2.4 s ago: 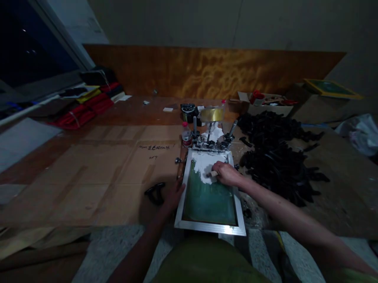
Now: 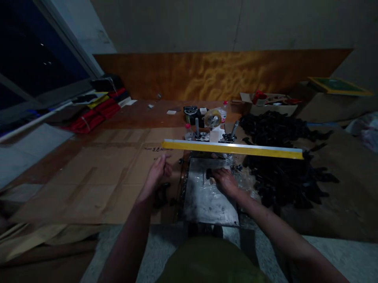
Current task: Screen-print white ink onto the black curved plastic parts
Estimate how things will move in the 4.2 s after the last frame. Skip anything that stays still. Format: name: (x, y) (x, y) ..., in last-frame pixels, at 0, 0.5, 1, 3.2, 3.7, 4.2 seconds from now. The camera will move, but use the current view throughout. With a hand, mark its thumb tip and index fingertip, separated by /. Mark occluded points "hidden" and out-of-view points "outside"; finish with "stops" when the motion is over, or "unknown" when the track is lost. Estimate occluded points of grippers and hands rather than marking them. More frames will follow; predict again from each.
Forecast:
aluminium screen frame with green mesh: (222, 148) (214, 189) (213, 190) (222, 153) (222, 148) (213, 191)
small wooden squeegee: hidden (213, 148) (218, 161) hidden hidden (213, 149)
row of black curved plastic parts: (161, 195) (161, 195) (161, 195) (154, 194) (150, 195) (150, 195)
black curved plastic part: hidden hidden hidden (246, 170) (211, 174) hidden
left hand: (164, 156)/(171, 159) (186, 181)/(187, 177) (188, 184)/(187, 179) (147, 208)/(147, 206) (175, 140)/(182, 147) (187, 185)/(186, 178)
right hand: (216, 179)/(211, 176) (229, 154)/(227, 142) (218, 163)/(217, 162) (246, 177)/(246, 174) (216, 179)/(211, 176) (224, 153)/(222, 144)

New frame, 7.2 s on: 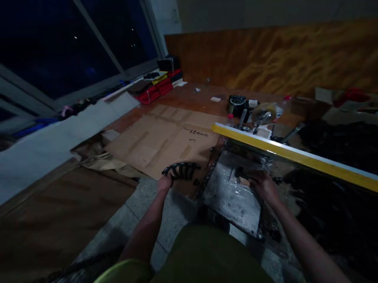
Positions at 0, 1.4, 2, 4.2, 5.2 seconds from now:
aluminium screen frame with green mesh: (275, 151) (275, 151) hidden (239, 189) hidden
small wooden squeegee: (256, 145) (256, 145) (256, 145) (256, 145) (245, 173)
row of black curved plastic parts: (181, 170) (175, 161) (182, 111) (191, 114) (191, 114)
left hand: (170, 173)/(168, 179) (180, 173)/(182, 168) (189, 121)/(189, 119) (213, 168)/(216, 167) unknown
right hand: (251, 180)/(246, 175) (185, 171)/(185, 167) (189, 120)/(194, 120) (287, 173)/(286, 166) (248, 179)/(244, 178)

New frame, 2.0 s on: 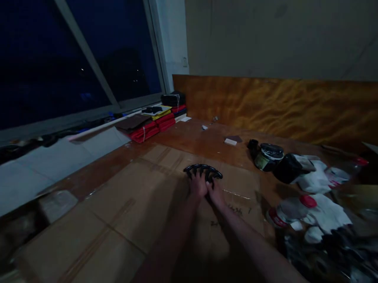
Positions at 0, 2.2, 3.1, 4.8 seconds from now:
row of black curved plastic parts: (203, 172) (219, 178) stops
right hand: (208, 181)/(212, 177) outside unknown

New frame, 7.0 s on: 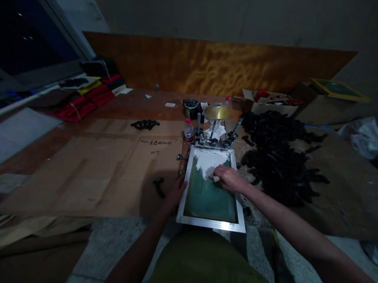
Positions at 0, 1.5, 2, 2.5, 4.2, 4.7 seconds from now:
aluminium screen frame with green mesh: (212, 186) (221, 149) (221, 149) (219, 178) (227, 147) (225, 149)
small wooden squeegee: (216, 177) hidden hidden (217, 142) stops
black curved plastic part: hidden hidden hidden hidden (234, 162) (214, 180)
right hand: (218, 177)/(214, 177) (246, 181)/(240, 180) (229, 175)/(224, 169) (240, 165)/(236, 164) (228, 168)/(226, 163) (219, 183)/(217, 182)

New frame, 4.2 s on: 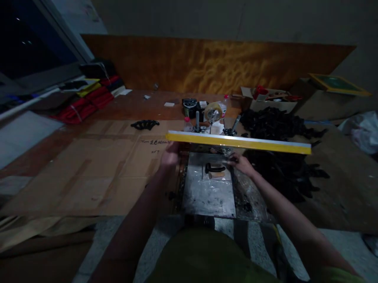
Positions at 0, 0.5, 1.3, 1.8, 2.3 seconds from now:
aluminium screen frame with green mesh: (226, 143) (223, 146) (223, 146) (217, 181) (211, 182)
small wooden squeegee: (216, 139) (216, 139) (216, 139) (216, 139) (212, 159)
black curved plastic part: (233, 160) (214, 177) (213, 168) hidden hidden
right hand: (228, 166)/(226, 161) (219, 180)/(217, 179) (218, 172)/(215, 169) (244, 154)/(240, 151) (216, 162)/(214, 163)

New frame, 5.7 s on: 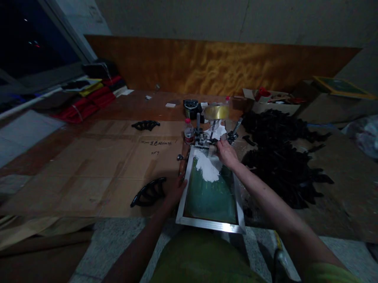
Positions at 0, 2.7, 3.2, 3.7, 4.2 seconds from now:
aluminium screen frame with green mesh: (211, 187) (205, 145) stops
small wooden squeegee: (221, 145) hidden (217, 136) stops
row of black curved plastic parts: (149, 193) (139, 190) (139, 186) (130, 138) (133, 130)
left hand: (187, 179)/(186, 173) (134, 198)/(133, 201) (155, 191)/(149, 189) (146, 146)/(140, 144) (147, 148)/(143, 142)
right hand: (216, 153)/(215, 146) (159, 199)/(155, 192) (159, 195)/(157, 194) (148, 166)/(147, 159) (150, 175)/(148, 172)

